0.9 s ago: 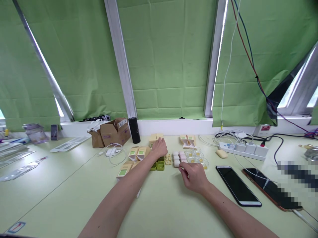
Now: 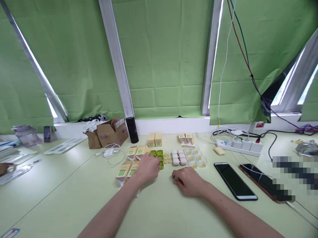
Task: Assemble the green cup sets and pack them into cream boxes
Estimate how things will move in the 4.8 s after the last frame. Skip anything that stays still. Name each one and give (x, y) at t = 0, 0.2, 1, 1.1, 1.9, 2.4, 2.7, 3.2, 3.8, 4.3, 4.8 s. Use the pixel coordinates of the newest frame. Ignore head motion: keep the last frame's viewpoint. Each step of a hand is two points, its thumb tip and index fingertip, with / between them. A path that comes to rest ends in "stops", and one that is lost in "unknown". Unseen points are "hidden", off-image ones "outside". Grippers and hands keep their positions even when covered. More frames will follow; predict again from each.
green square cup: (161, 165) (161, 165) (164, 165) (166, 164) (175, 161) (175, 160) (175, 160) (174, 161) (175, 159) (175, 163) (163, 153)
left hand: (159, 167)/(157, 168) (157, 169)/(157, 171) (156, 172)/(160, 172) (158, 172)/(162, 171) (168, 166)/(172, 163) (167, 163)/(173, 156) (169, 164)/(174, 156) (170, 166)/(173, 156) (168, 165)/(171, 152) (167, 165)/(177, 159) (166, 158)/(162, 149)
right hand: (178, 181)/(176, 181) (177, 181)/(175, 179) (178, 173)/(174, 168) (178, 172)/(173, 165) (178, 166)/(178, 151) (179, 165)/(180, 151) (180, 163)/(179, 152) (179, 164)/(177, 155) (178, 165)/(177, 156) (176, 165)/(175, 159) (173, 172)/(168, 165)

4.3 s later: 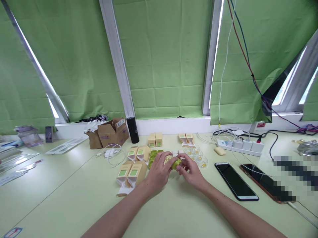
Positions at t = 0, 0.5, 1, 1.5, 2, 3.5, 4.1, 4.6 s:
green square cup: (176, 163) (164, 153) (166, 154) (165, 153) (168, 156) (173, 161) (174, 164) (175, 165)
small yellow ring piece: hidden hidden hidden (171, 167) (179, 157) (176, 162) hidden hidden
left hand: (168, 165)/(177, 159) (166, 158)/(163, 149) (169, 160)/(164, 150) (169, 160)/(163, 149) (171, 162)/(166, 151) (173, 168)/(174, 156) (174, 171)/(177, 158) (175, 171)/(178, 159)
right hand: (177, 165)/(176, 159) (174, 172)/(169, 165) (168, 175)/(167, 166) (177, 168)/(171, 171) (181, 158)/(179, 158) (180, 163)/(176, 162) (180, 163)/(176, 164) (179, 163)/(176, 166)

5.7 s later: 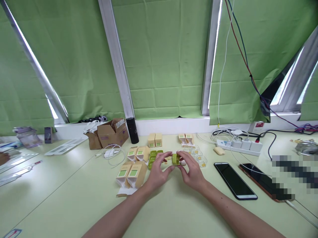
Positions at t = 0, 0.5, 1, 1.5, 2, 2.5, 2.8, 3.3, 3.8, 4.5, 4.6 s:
left hand: (174, 165)/(173, 153) (173, 161)/(172, 163) (173, 160)/(171, 164) (173, 159)/(171, 163) (168, 156)/(167, 158) (173, 166)/(173, 154) (173, 165)/(174, 156) (171, 165)/(173, 155) stops
right hand: (180, 165)/(176, 153) (180, 167)/(175, 156) (179, 166)/(175, 156) (179, 166)/(175, 156) (180, 165)/(177, 155) (180, 166)/(174, 154) (179, 166)/(173, 160) (178, 165)/(172, 162) (178, 165)/(173, 163) (179, 163)/(176, 158) (180, 161)/(178, 158)

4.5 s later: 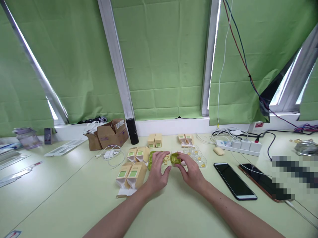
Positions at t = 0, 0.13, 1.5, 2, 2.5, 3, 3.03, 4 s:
green square cup: (175, 159) (176, 157) (167, 154) stops
white rounded cube: hidden hidden (182, 162) (181, 161) (181, 158) (183, 152) (183, 152) (183, 156)
left hand: (170, 166)/(171, 154) (169, 166)/(172, 155) (170, 159)/(164, 149) (170, 163)/(166, 152) stops
right hand: (178, 164)/(176, 158) (179, 161)/(177, 159) (186, 165)/(180, 159) (186, 163)/(182, 162) (184, 159)/(182, 156) (186, 153)/(183, 152) (186, 153)/(183, 152) (181, 160)/(183, 153)

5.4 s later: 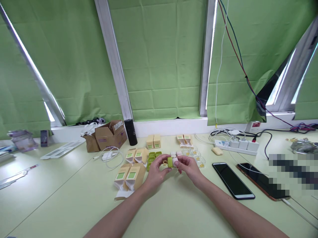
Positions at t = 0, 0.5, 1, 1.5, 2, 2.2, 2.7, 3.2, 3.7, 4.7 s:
left hand: (171, 169)/(171, 157) (173, 170)/(172, 159) (173, 166)/(173, 155) (172, 167)/(172, 156) (170, 161)/(169, 152) (172, 162)/(172, 153) (173, 163)/(173, 155) stops
right hand: (174, 162)/(174, 163) (174, 161)/(174, 165) (174, 161)/(172, 158) (174, 160)/(175, 160) (172, 166)/(174, 156) (174, 168)/(171, 158) stops

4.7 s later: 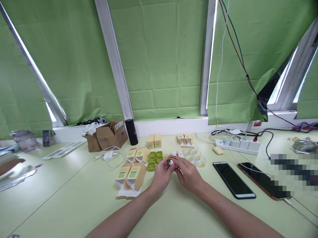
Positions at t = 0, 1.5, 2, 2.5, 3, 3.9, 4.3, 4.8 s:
green square cup: (170, 161) (173, 160) (175, 161) (174, 161) (173, 160) (162, 153) stops
white rounded cube: (173, 163) (176, 156) (178, 158) (179, 159) (178, 159) (166, 154) stops
clear plastic cover: hidden hidden hidden hidden hidden (189, 163) (172, 173) (174, 168)
left hand: (175, 164)/(174, 155) (170, 160)/(168, 152) (168, 165)/(175, 157) (170, 166)/(174, 156) (171, 165)/(171, 155) (163, 153)/(165, 156) stops
right hand: (177, 167)/(170, 159) (177, 161)/(177, 153) (178, 155)/(177, 156) (180, 156)/(176, 161) (180, 155)/(177, 162) (193, 167)/(191, 168) (177, 183)/(173, 178) (173, 172)/(172, 163)

